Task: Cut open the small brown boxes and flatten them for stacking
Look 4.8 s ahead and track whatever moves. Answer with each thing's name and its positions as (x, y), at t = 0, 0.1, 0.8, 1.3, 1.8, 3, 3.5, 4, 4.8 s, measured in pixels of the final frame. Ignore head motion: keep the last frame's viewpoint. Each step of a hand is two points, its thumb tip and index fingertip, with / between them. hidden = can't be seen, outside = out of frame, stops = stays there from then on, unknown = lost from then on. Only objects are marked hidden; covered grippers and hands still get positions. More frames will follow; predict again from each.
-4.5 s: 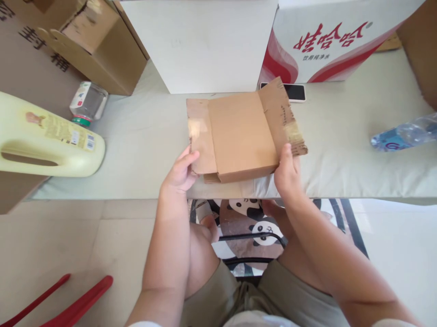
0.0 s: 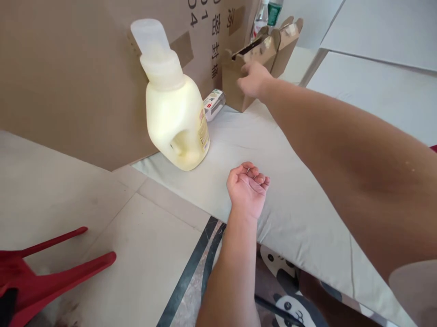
small brown cardboard box: (247, 73) (254, 71) hidden hidden hidden outside outside outside outside
left hand: (243, 167)/(250, 168) (245, 166)/(252, 167) (320, 188)/(307, 162) (360, 191)/(345, 176) (379, 210)/(357, 195) (297, 176)/(303, 165) (344, 194)/(337, 200) unknown
right hand: (240, 83)/(240, 74) (242, 86)/(242, 76) outside outside outside outside/(387, 244) outside outside outside/(416, 232)

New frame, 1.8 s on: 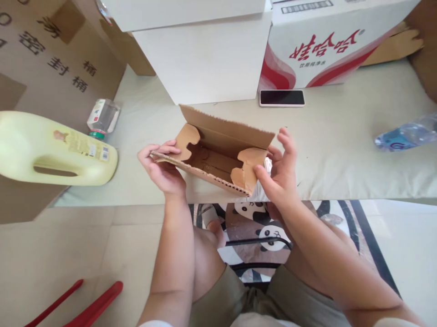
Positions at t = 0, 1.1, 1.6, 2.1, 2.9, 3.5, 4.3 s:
small brown cardboard box: (217, 154) (190, 156) (231, 136) (232, 154) (219, 165) (217, 165) (212, 166)
white utility knife: (262, 145) (262, 145) (262, 145) (262, 145) (262, 145) (264, 147) (263, 191)
left hand: (149, 157)/(158, 151) (149, 154)/(154, 142) (198, 147)/(210, 151) unknown
right hand: (256, 166)/(274, 134) (249, 169)/(237, 165) (252, 180)/(251, 145) (259, 170)/(253, 148) (263, 158)/(254, 147) (272, 157)/(259, 147) (245, 193)/(247, 187)

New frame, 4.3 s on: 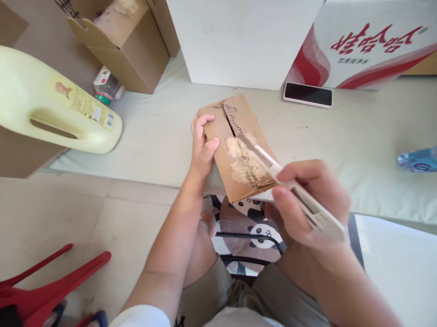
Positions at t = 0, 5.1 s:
small brown cardboard box: (238, 148) (250, 137)
left hand: (221, 133)/(213, 119) (192, 131)/(207, 139)
right hand: (269, 186)/(273, 178) (292, 150)/(288, 141)

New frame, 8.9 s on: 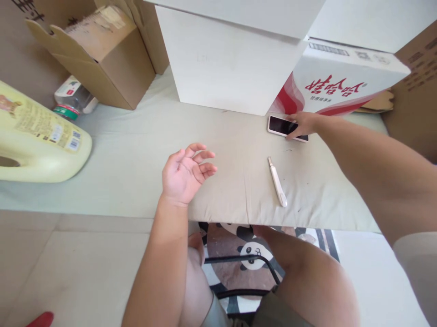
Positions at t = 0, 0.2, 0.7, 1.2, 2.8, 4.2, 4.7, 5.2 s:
small brown cardboard box: (106, 59) (106, 59) (106, 59) (106, 59) (230, 182) (200, 159) (237, 145) (217, 170)
left hand: (187, 146)/(201, 150) (188, 145)/(203, 149) (173, 146)/(187, 147) (125, 156)/(138, 132) unknown
right hand: (285, 137)/(284, 123) (286, 137)/(285, 119) (244, 158)/(236, 141) (133, 170)/(122, 161) (292, 221)/(299, 197) (279, 195)/(259, 184) (287, 224)/(287, 187) (284, 217)/(271, 200)

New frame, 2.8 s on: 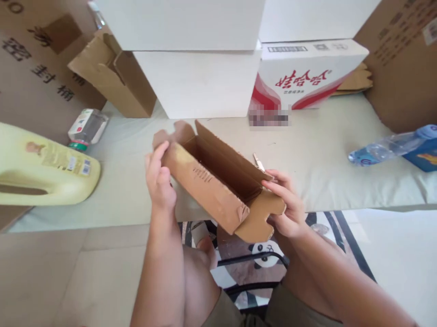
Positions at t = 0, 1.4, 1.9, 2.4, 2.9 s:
small brown cardboard box: (218, 182) (195, 166) (225, 147) (211, 173) (210, 189)
right hand: (266, 205)/(260, 183) (257, 185)/(242, 179) (260, 208)/(254, 176) (258, 203)/(246, 190) (265, 183)/(264, 169)

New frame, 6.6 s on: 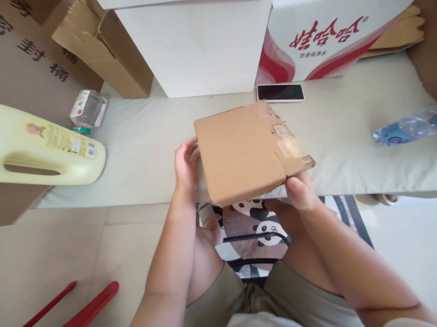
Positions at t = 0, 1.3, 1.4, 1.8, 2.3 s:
small brown cardboard box: (247, 153) (238, 139) stops
left hand: (181, 142)/(197, 142) (179, 141)/(198, 139) (184, 143)/(199, 142) (187, 152)/(203, 148) (182, 144)/(198, 151)
right hand: (285, 176)/(264, 154) (264, 161)/(261, 153) (267, 159)/(263, 151) (271, 161)/(260, 152) (275, 154)/(274, 151)

